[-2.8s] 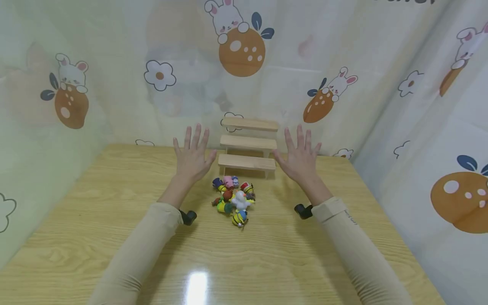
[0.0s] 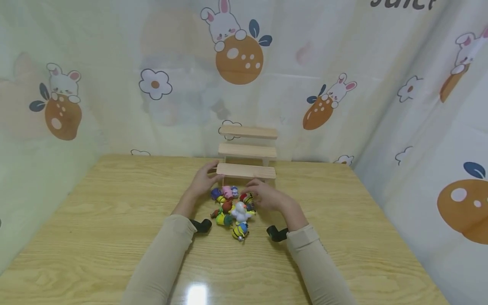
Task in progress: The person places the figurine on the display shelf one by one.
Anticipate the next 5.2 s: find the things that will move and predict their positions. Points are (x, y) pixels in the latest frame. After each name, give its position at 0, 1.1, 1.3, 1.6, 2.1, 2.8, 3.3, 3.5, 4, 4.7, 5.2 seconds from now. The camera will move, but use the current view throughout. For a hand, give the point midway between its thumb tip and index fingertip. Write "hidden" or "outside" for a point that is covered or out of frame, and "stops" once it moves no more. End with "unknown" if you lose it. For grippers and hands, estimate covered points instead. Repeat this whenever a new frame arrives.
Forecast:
yellow and brown figurine with red trim: (247, 198) (245, 195) (245, 195) (248, 193) (249, 193) (249, 192) (249, 192) (247, 188) (241, 150) (232, 126) (229, 127)
right hand: (256, 196) (251, 195) (252, 198) (253, 194) (255, 186) (256, 187) (257, 185) (255, 180) (250, 144) (238, 121) (237, 119)

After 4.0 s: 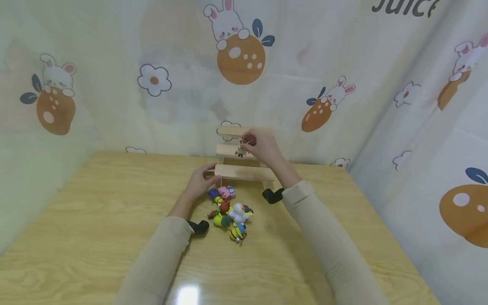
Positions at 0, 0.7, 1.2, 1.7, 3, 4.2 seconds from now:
yellow and brown figurine with red trim: (241, 150) (232, 126) stops
right hand: (250, 144) (238, 120) (237, 119) (236, 119) (239, 161) (239, 192)

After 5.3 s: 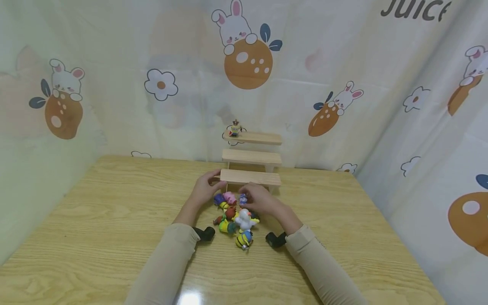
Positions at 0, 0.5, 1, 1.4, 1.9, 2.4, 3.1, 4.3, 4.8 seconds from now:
small blue figurine: (243, 200) (246, 201) (247, 200) (247, 201) (247, 201) (248, 197) (251, 156) (249, 132) (247, 132)
right hand: (248, 199) (251, 200) (251, 198) (252, 199) (254, 199) (255, 195) (258, 154) (255, 130) (254, 131)

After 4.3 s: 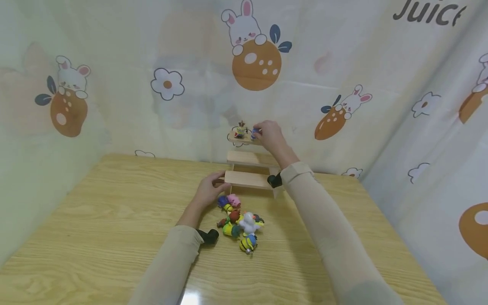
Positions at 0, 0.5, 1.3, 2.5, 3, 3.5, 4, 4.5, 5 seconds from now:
pink pig figurine: (234, 200) (234, 200) (234, 200) (234, 200) (238, 199) (243, 199) (243, 200) (248, 202) (248, 202)
right hand: (261, 132) (259, 133) (262, 130) (241, 198) (247, 199) (248, 197) (249, 199) (253, 201) (252, 202)

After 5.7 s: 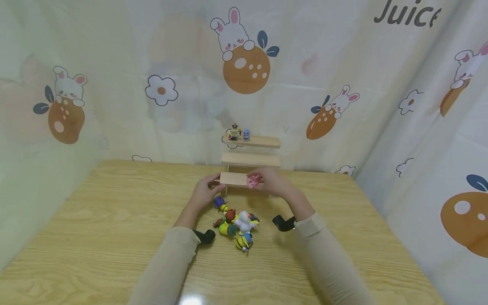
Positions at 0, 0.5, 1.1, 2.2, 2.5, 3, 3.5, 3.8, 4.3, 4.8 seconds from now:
pink pig figurine: (253, 181) (258, 139) stops
small round white figurine: (244, 216) (244, 216) (244, 216) (244, 216) (244, 216) (244, 216) (244, 216) (245, 215) (244, 210) (246, 199)
right hand: (257, 181) (262, 140) (264, 135) (264, 136) (265, 140) (248, 198) (248, 218) (250, 219) (246, 207) (251, 198)

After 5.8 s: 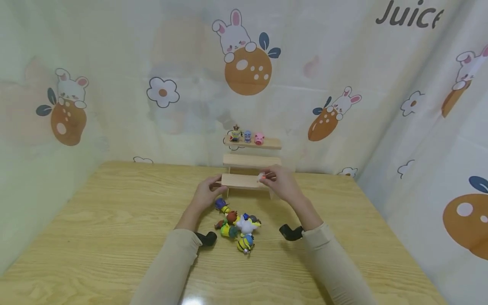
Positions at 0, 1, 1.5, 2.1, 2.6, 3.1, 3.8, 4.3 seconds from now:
small round white figurine: (262, 176) (271, 138) stops
right hand: (266, 174) (277, 136) (277, 137) (277, 136) (284, 138) (271, 159) (237, 204) (237, 215)

